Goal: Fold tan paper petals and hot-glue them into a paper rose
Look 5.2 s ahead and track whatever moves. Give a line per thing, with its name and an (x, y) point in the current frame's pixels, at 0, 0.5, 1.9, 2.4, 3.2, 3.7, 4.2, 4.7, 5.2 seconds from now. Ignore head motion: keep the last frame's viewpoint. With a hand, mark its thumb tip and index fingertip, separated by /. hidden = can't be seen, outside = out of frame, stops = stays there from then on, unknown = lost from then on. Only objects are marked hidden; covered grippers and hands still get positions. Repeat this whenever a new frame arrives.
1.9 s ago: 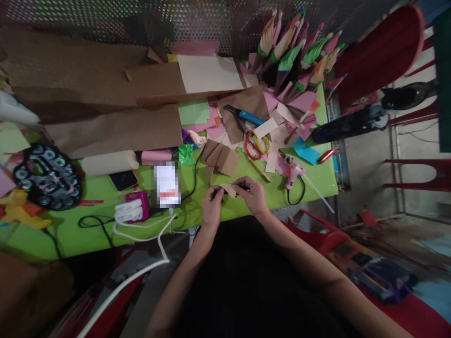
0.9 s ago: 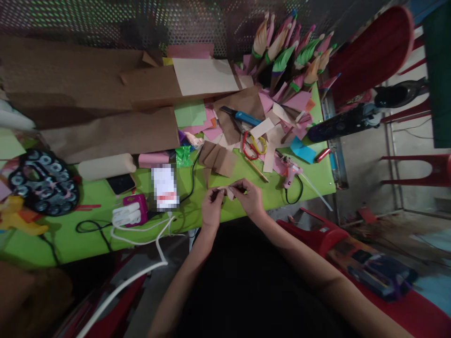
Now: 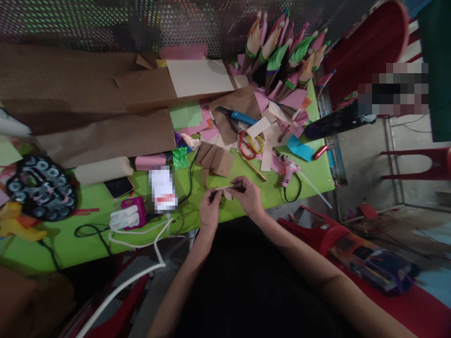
left hand: (220, 190)/(220, 191) (220, 191)/(220, 192) (220, 190)/(219, 190) (220, 189)/(220, 190) (223, 189)/(221, 189) (222, 189)/(221, 188) (226, 193)/(224, 196) (228, 195)/(225, 200) (228, 198)/(226, 197)

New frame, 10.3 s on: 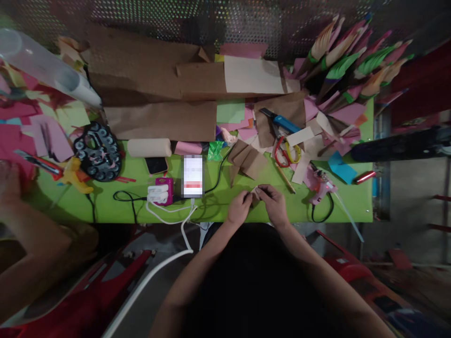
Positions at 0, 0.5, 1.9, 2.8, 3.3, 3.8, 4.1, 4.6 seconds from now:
small folded tan paper petal: (255, 192) (251, 190) (250, 190) (254, 191) (254, 190) (255, 191) (253, 187) (258, 172)
right hand: (256, 190)/(255, 191) (252, 194)/(253, 196) (252, 193)/(252, 198) (255, 190)/(254, 191) (256, 189)/(255, 190) (257, 189)/(256, 190) (254, 190)/(254, 192) (262, 183)/(261, 181)

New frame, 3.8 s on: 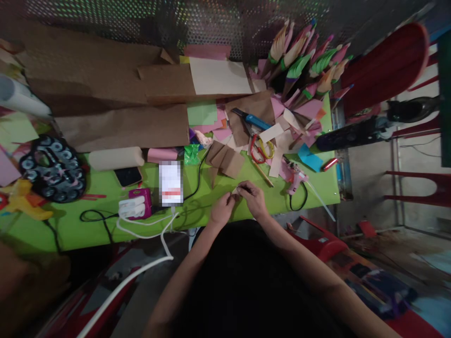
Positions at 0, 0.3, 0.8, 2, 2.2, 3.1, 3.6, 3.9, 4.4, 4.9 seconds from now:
small folded tan paper petal: (236, 191) (233, 187) (237, 172) stops
brown paper cone: (213, 176) (213, 176) (213, 174) (216, 188) (212, 187) (219, 185) hidden hidden hidden hidden
small green plastic packet: (192, 154) (192, 154) (192, 154) (192, 157) (193, 159) (230, 175) (239, 177) (237, 181) (237, 180) (243, 183)
left hand: (233, 196)/(235, 200) (230, 191)/(233, 197) (213, 183)/(208, 173) (219, 191)/(213, 180) (216, 187)/(211, 179) (224, 183)/(224, 176) (239, 187)/(235, 181) (234, 186)/(234, 188) (233, 186)/(232, 184) (243, 191)/(241, 181)
right hand: (237, 189)/(237, 190) (235, 191)/(235, 192) (242, 183)/(242, 181) (196, 155)/(193, 147) (196, 156)/(201, 154) (237, 175)/(234, 177) (236, 179)/(244, 184) (239, 181)/(240, 188) (247, 178)/(249, 185) (252, 182)/(254, 185)

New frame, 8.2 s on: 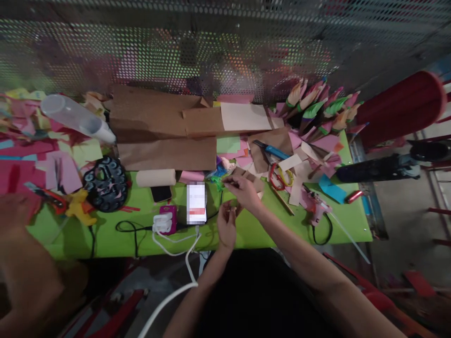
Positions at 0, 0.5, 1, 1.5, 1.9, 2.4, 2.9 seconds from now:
roll of tan paper: (156, 177) (156, 177) (169, 164) (257, 200) (263, 206) (244, 209) (241, 206)
large tan paper sheet: hidden hidden hidden hidden hidden (308, 219) (281, 215)
left hand: (235, 205)/(234, 203) (235, 212)/(235, 213) unknown
right hand: (226, 184)/(221, 183) (180, 187)/(174, 176) (179, 178)/(178, 167) (272, 213)/(265, 207) (278, 216)/(277, 216) (364, 210)/(340, 207) (291, 225)/(293, 200)

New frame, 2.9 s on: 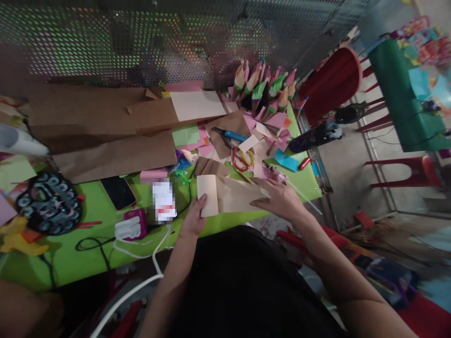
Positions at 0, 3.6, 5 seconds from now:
roll of tan paper: (207, 195) (129, 147) (129, 147)
large tan paper sheet: (243, 195) (247, 186) (220, 187)
smaller tan paper sheet: hidden (202, 157) (194, 145)
left hand: (206, 194)/(208, 192) (205, 164)/(195, 157) (209, 182)/(203, 178)
right hand: (252, 201)/(251, 179) (240, 184)/(240, 186) (225, 211)/(222, 201)

